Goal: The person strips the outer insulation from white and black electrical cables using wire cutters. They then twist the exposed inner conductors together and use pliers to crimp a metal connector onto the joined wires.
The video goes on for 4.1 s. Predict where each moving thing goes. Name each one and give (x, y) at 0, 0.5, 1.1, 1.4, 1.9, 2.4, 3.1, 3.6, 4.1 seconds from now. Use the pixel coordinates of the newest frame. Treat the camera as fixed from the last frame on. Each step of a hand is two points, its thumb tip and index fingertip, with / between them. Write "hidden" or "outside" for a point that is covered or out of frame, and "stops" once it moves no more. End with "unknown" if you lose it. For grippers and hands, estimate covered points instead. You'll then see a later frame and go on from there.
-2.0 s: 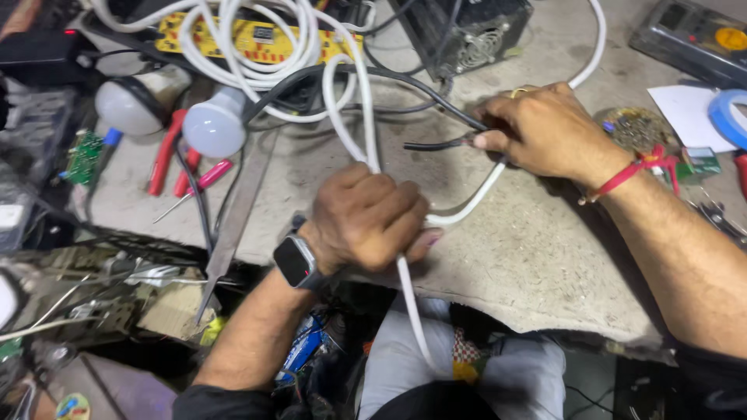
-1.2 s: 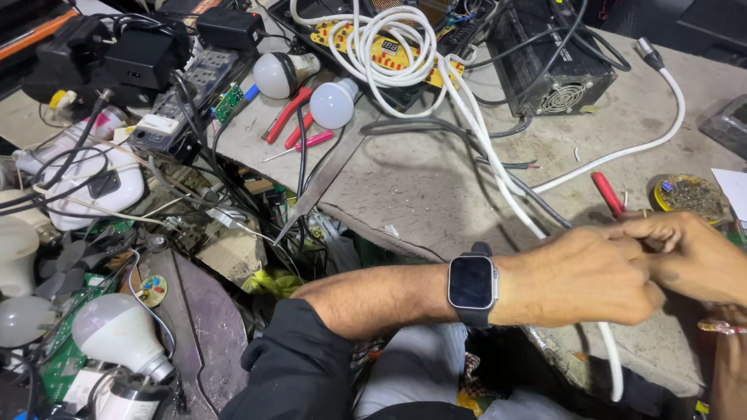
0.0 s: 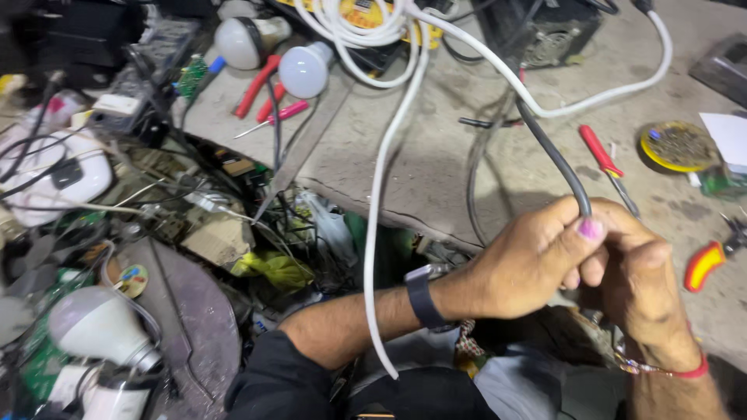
white cable: (467, 41) (467, 41) (443, 80) (436, 67) (436, 96) (434, 100) (428, 106) (401, 111) (397, 115)
dark grey-black cable: (566, 169) (602, 302) (554, 291) (575, 306) (635, 266) (583, 233) (589, 253) (598, 261) (588, 243)
short black cable offcut: (488, 123) (488, 123) (488, 123) (488, 123) hidden hidden (508, 124) hidden hidden
left hand: (599, 229)/(603, 250) (592, 326)/(588, 285) (495, 131)/(478, 124) (512, 85)/(492, 78) (506, 126)/(491, 133) (515, 143)/(497, 140) (482, 148)/(494, 129) (456, 136)/(460, 125) (454, 137)/(456, 125)
right hand: (656, 221)/(577, 192) outside outside/(723, 403) outside outside (707, 145)/(713, 128) (575, 143)/(602, 99) (548, 162)/(567, 118) (542, 166)/(565, 124)

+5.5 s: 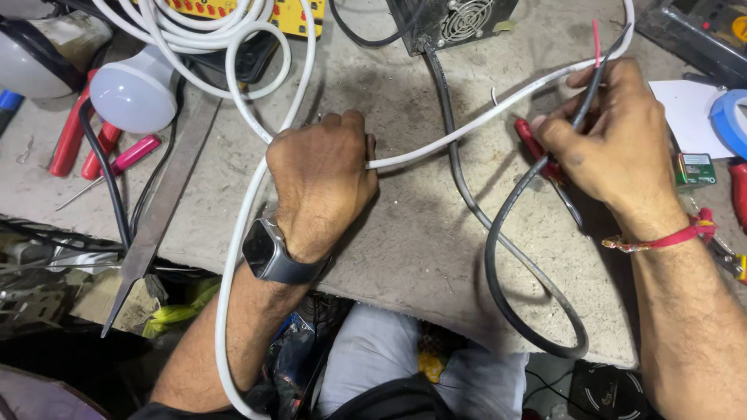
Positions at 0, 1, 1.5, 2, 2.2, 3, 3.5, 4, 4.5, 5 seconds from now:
white cable: (266, 138) (255, 134) (324, 139) (316, 135) (312, 135) (292, 101) (295, 113) (337, 113) (344, 117) (339, 118)
dark grey-black cable: (566, 348) (579, 346) (566, 315) (609, 324) (603, 309) (582, 324) (565, 343) (544, 278) (538, 273) (542, 278)
left hand: (372, 141)/(352, 140) (383, 154)/(350, 149) (439, 203)/(438, 154) (353, 322)/(330, 312) (291, 328)/(225, 313) (591, 29)/(594, 8) (546, 107)/(539, 40) (562, 78)/(624, 43) (551, 85)/(578, 54) (544, 94)/(546, 77)
right hand: (552, 128)/(586, 93) outside (733, 62)/(691, 74) outside (737, 20)/(699, 57) outside/(733, 8) (551, 131)/(580, 58) (576, 87)/(563, 85) (577, 90)/(561, 100) (576, 90)/(560, 105)

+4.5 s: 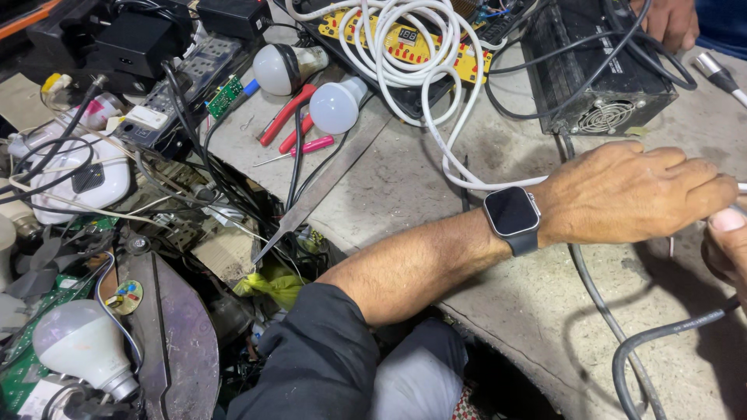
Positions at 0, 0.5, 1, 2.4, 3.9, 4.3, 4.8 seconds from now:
white cable: (461, 175) (456, 175) (454, 175) (419, 158) (422, 154) (406, 121) (411, 118)
dark grey-black cable: (630, 385) (634, 392) (635, 393) outside outside (725, 371) outside
left hand: (694, 200)/(731, 179) (683, 206)/(688, 191) (687, 215)/(686, 195) (632, 193)/(640, 190) (660, 162)/(652, 159) outside/(565, 6) (602, 16)/(578, 23)
right hand: (713, 215)/(690, 220) (712, 213)/(687, 224) (721, 220)/(697, 242) (692, 221)/(683, 207) (687, 253)/(701, 187) outside/(638, 346) outside

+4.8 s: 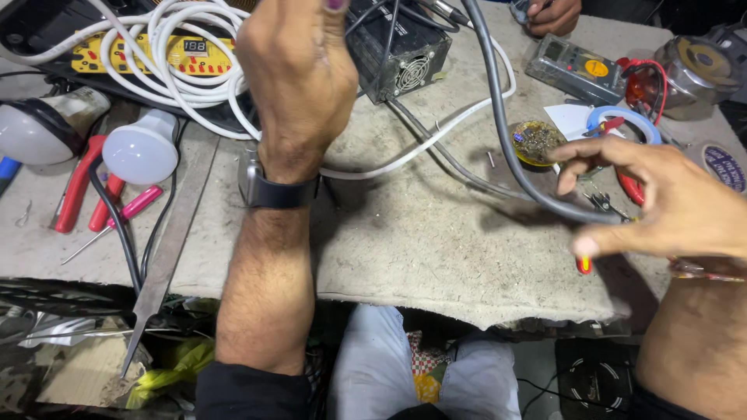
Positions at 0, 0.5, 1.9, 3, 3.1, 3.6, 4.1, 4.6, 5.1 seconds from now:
white cable: (243, 128) (280, 152) (309, 178) (320, 185) (318, 184) (316, 184) (313, 184) (318, 189) (318, 190)
dark grey-black cable: (572, 212) (523, 328) (488, 322) stops
red and yellow wire cutters: (598, 222) (598, 222) (598, 222) (532, 281) (521, 275) (518, 279) (516, 276) (512, 281) (509, 288)
left hand: outside/(338, 3) (491, 134)/(482, 126) (452, 262)/(461, 248) (475, 243)/(481, 219) (473, 242)/(477, 217) (478, 244)/(483, 231) (480, 241)/(480, 235) (477, 252)/(480, 228) (469, 253)/(476, 232)
right hand: (587, 242)/(559, 158) (526, 231)/(579, 155) (567, 271)/(647, 212) (521, 304)/(526, 243) (516, 301)/(517, 236) (513, 318)/(519, 267) (516, 309)/(541, 278) (511, 318)/(534, 279) (505, 325)/(497, 295)

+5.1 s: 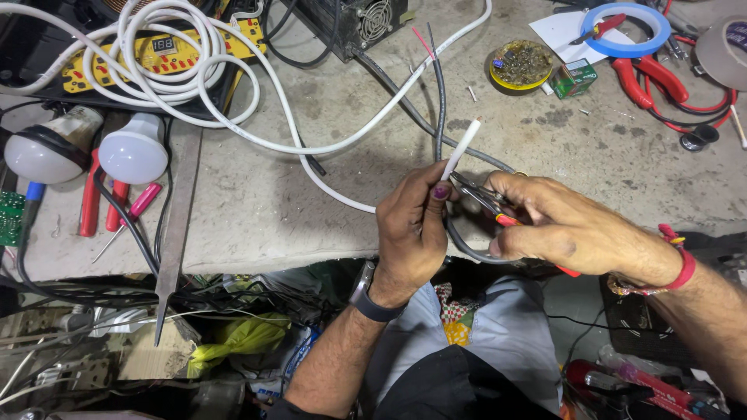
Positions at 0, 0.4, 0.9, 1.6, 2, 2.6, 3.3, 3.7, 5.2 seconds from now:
red and yellow wire cutters: (493, 210) (492, 209) (483, 210) (465, 213) (467, 213) (438, 211) (434, 212) (457, 211) (483, 212)
left hand: (445, 182)/(450, 161) (443, 178)/(446, 159) (434, 181)/(435, 167) (427, 185)/(427, 171) (423, 188)/(422, 172) (375, 184)/(388, 182) (373, 186)/(384, 189) (397, 191)/(416, 183) (443, 182)/(439, 164)
right hand: (493, 247)/(487, 222) (493, 243)/(495, 210) (486, 250)/(482, 207) (469, 248)/(456, 197) (469, 248)/(459, 200) (443, 252)/(439, 200) (438, 247)/(439, 202) (463, 250)/(464, 201) (487, 249)/(484, 200)

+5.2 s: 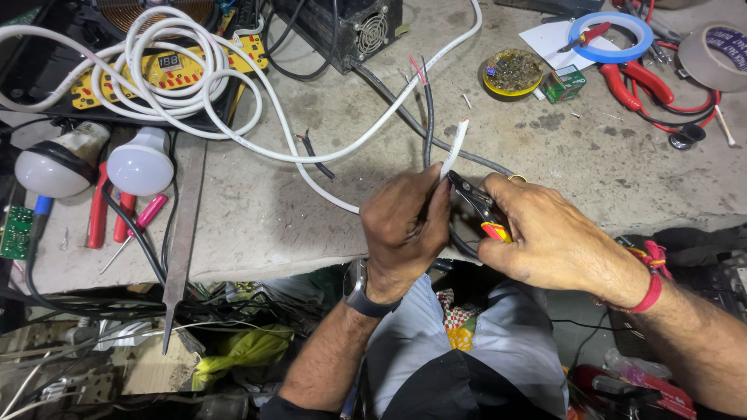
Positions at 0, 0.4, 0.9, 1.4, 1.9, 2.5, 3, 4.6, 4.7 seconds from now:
white cable: (286, 157) (287, 158) (295, 158) (298, 156) (303, 153) (305, 157) (301, 162) (290, 161) (295, 164)
dark grey-black cable: (467, 249) (467, 249) (467, 249) (467, 249) (467, 249) (467, 249) (467, 249) (540, 202) (483, 218)
red and yellow wire cutters: (483, 212) (494, 210) (486, 203) (487, 205) (503, 202) (616, 151) (596, 146) stops
short white insulation sleeve: hidden hidden hidden (473, 148) (519, 132) (615, 83) hidden hidden hidden
left hand: (445, 183)/(440, 166) (443, 177)/(438, 163) (459, 184)/(449, 170) (490, 205)/(437, 208) (494, 194)/(455, 194) (468, 160)/(448, 186) (460, 175)/(466, 164) (406, 184)/(406, 168) (400, 179)/(400, 169)
right hand: (489, 248)/(484, 201) (493, 242)/(507, 204) (493, 239)/(486, 203) (494, 239)/(458, 216) (494, 227)/(471, 197) (598, 157)/(586, 111) (571, 123)/(632, 74) (658, 118)/(667, 93) (587, 153)/(586, 131)

